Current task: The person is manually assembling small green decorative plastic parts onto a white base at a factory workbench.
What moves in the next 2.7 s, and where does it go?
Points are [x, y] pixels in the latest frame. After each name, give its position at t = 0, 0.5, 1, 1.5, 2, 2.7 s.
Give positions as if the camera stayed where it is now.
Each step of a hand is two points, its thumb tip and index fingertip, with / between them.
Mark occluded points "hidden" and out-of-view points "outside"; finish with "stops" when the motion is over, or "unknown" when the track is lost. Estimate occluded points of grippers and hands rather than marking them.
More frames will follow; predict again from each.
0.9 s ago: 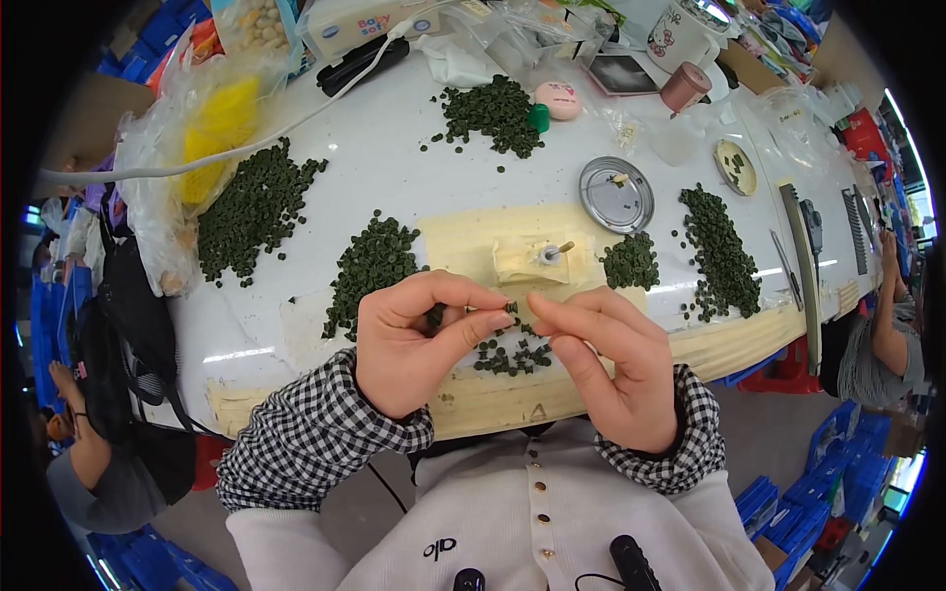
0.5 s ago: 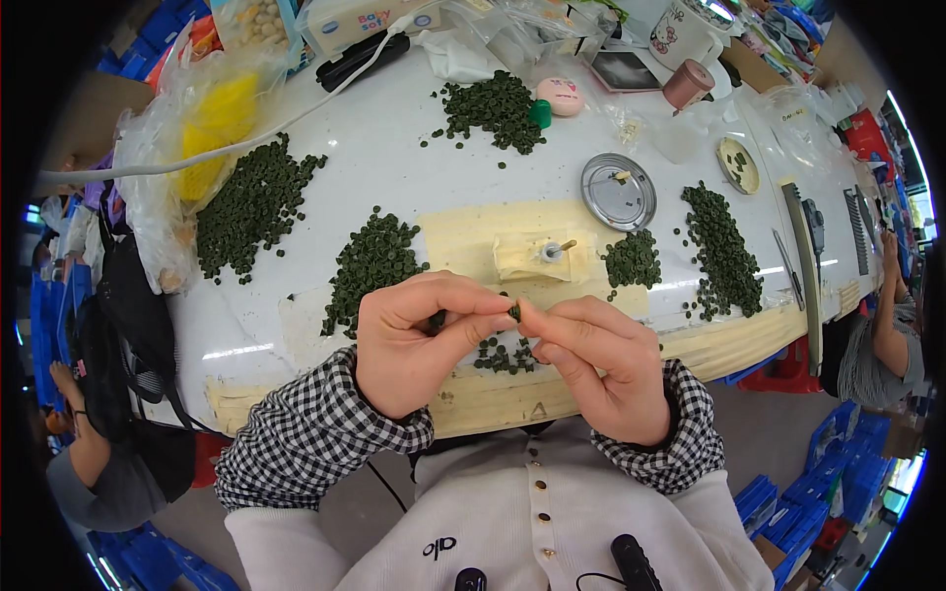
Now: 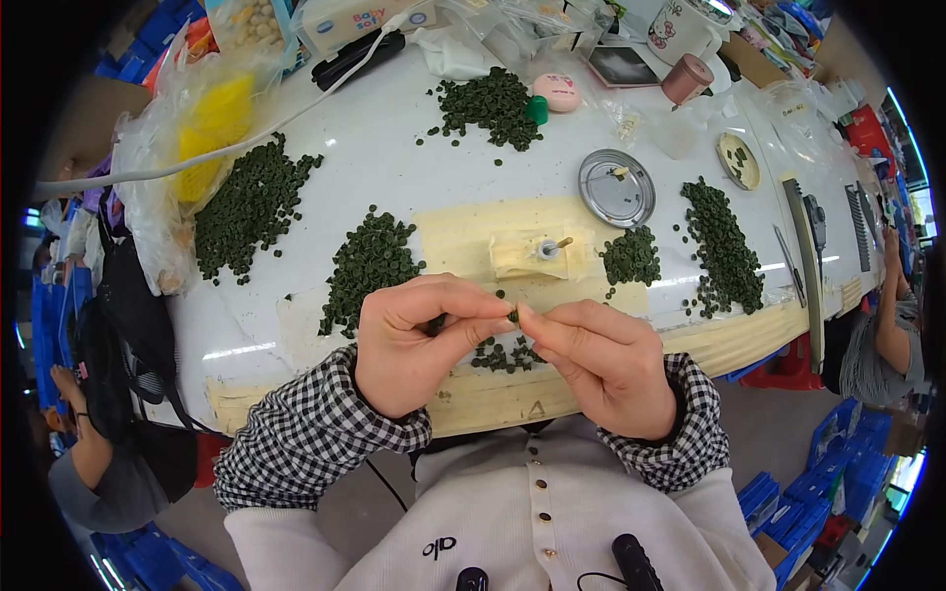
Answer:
left hand: [494, 327]/[504, 308] [498, 338]/[502, 321] [499, 348]/[505, 333] [492, 301]/[518, 312] [487, 292]/[520, 300] [497, 316]/[514, 297]
right hand: [550, 353]/[523, 310] [582, 331]/[572, 296] [620, 308]/[629, 304] [588, 324]/[598, 316] [593, 327]/[604, 320] [583, 333]/[577, 310]

